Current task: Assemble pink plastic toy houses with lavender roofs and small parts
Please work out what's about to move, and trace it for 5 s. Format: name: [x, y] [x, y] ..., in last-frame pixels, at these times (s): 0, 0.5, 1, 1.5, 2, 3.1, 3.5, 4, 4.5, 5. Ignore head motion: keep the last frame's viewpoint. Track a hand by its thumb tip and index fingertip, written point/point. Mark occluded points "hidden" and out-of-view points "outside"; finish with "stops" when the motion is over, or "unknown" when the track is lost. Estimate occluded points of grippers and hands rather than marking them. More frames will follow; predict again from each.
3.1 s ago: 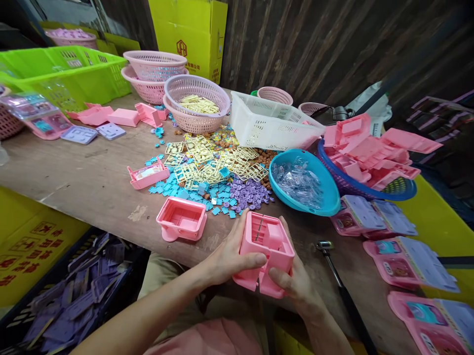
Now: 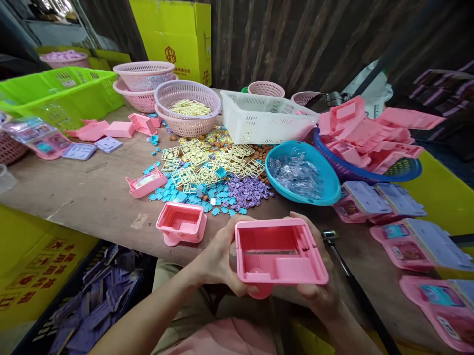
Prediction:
pink ribbed house half: [276, 237] [270, 246] [282, 253] [249, 256] [252, 255] [245, 262] [246, 257] [249, 258] [248, 254] [249, 262]
pink house front half: [280, 268] [269, 276] [281, 281] [256, 244] [257, 243] [251, 251] [251, 245] [253, 247] [271, 254] [252, 249]
small black-handled hammer: [353, 282] [353, 282] [353, 282] [343, 274] [328, 288] [334, 291] [316, 278] [293, 260] [362, 289] [321, 289]
left hand: [259, 296]/[256, 230] [253, 282]/[262, 226] [272, 289]/[261, 227] [265, 222]/[245, 231] [258, 233]/[249, 215] [262, 246]/[274, 210] [243, 267]/[247, 215] [241, 268]/[245, 210] [250, 284]/[219, 217] [233, 268]/[255, 225]
right hand: [306, 284]/[296, 216] [284, 297]/[298, 236] [311, 308]/[306, 241] [337, 272]/[329, 268] [319, 285]/[303, 253] [327, 283]/[315, 252] [302, 270]/[294, 240] [280, 256]/[265, 230] [346, 265]/[340, 247] [309, 278]/[292, 254]

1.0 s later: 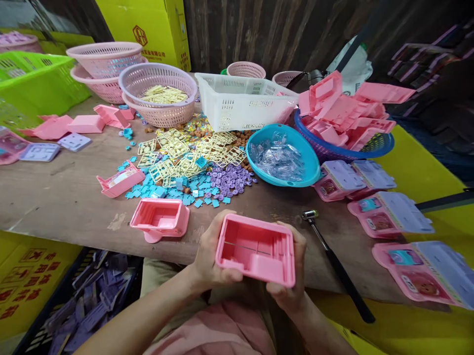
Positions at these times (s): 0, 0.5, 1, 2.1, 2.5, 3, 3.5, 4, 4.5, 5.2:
pink ribbed house half: [257, 238] [232, 244] [235, 243] [227, 250] [228, 245] [231, 246] [227, 243] [231, 249] [231, 249] [240, 245]
pink house front half: [254, 265] [238, 232] [240, 230] [232, 239] [233, 233] [234, 235] [249, 240] [233, 237] [234, 236] [222, 240]
small black-handled hammer: [333, 259] [321, 249] [302, 265] [308, 268] [289, 258] [268, 243] [338, 261] [295, 268] [293, 259] [323, 256]
left hand: [242, 275]/[239, 215] [245, 209]/[227, 220] [240, 220]/[231, 204] [243, 232]/[253, 196] [226, 255]/[227, 204] [225, 256]/[225, 199] [229, 272]/[196, 209] [216, 257]/[235, 213] [228, 256]/[230, 216] [213, 257]/[227, 217]
right hand: [280, 288]/[280, 223] [316, 248]/[310, 245] [297, 263]/[281, 235] [303, 261]/[293, 232] [279, 251]/[270, 224] [260, 240]/[244, 217] [325, 241]/[319, 225] [287, 258]/[271, 237] [286, 253]/[270, 230] [312, 246]/[305, 225]

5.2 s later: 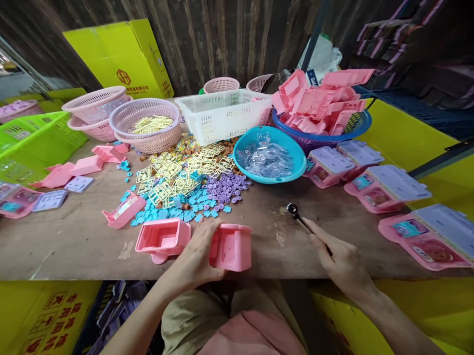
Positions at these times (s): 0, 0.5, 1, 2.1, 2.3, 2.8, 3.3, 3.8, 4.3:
pink ribbed house half: [243, 248] [233, 255] [233, 250] [243, 219] [248, 229] hidden hidden hidden hidden
pink house front half: [225, 248] [233, 242] [211, 246] [240, 240] [244, 249] hidden hidden hidden hidden
small black-handled hammer: [323, 244] [281, 256] [330, 241] stops
assembled pink house body: [163, 239] [163, 239] [163, 239] [163, 239] [165, 239] [157, 241] [150, 241] stops
left hand: [220, 265]/[226, 224] [220, 260]/[231, 225] [228, 273]/[214, 223] [221, 250]/[236, 252] [187, 253]/[186, 236] [170, 260]/[165, 232] [85, 178]/[80, 168] [102, 169]/[99, 162] [101, 171]/[105, 155]
right hand: [313, 236]/[301, 217] [281, 258]/[260, 236] [324, 228]/[316, 213] [244, 247]/[249, 214] [249, 254]/[250, 223] unknown

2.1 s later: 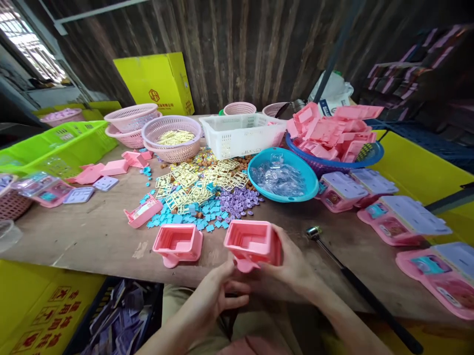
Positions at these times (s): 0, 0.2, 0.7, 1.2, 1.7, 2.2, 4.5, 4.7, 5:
pink ribbed house half: [253, 234] [256, 244] hidden hidden hidden hidden [195, 239] stops
pink house front half: [249, 253] [252, 265] hidden hidden hidden hidden hidden [189, 258] [189, 258]
assembled pink house body: [178, 244] [178, 242] [168, 245] [163, 245] stops
pink ribbed house half: [115, 168] [115, 168] [115, 168] [115, 168] [116, 165] [119, 167] hidden [215, 235] [218, 239]
pink ribbed house half: [135, 160] [135, 160] [135, 160] [135, 160] [131, 158] [132, 159] [130, 199] stops
pink house front half: hidden hidden hidden hidden hidden hidden [335, 116] [290, 212] [280, 255]
left hand: [234, 259]/[246, 265] [198, 260]/[199, 242] [179, 265]/[179, 237] [112, 179]/[110, 169] [126, 172]/[124, 165] [125, 174]/[131, 160] unknown
right hand: [255, 260]/[261, 228] [258, 269]/[260, 238] unknown

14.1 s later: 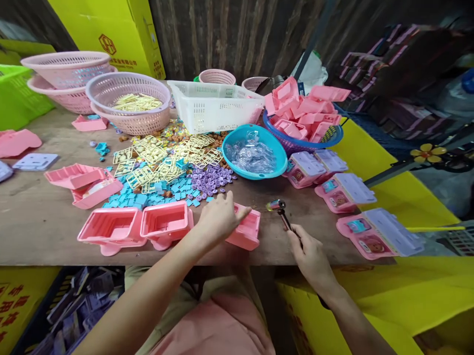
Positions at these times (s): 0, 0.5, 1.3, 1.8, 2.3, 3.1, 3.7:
small black-handled hammer: [294, 235] [294, 245] [309, 253] [284, 245] [266, 250] [305, 234] [313, 242]
pink ribbed house half: [243, 236] [243, 236] [243, 244] [235, 235] [225, 234] [244, 227] [243, 221]
pink house front half: [246, 223] [246, 222] [249, 231] [239, 224] [228, 222] [217, 222] [230, 206]
left hand: [245, 208]/[230, 196] [238, 217]/[232, 196] [244, 224]/[247, 198] [235, 247]/[238, 199] [223, 241]/[226, 205] [237, 252]/[227, 207] [218, 209]/[240, 223]
right hand: [289, 231]/[282, 230] [289, 240]/[277, 219] [303, 252]/[295, 225] [278, 240]/[269, 218] [268, 250]/[251, 225] [299, 223]/[294, 210] [231, 235]/[256, 198]

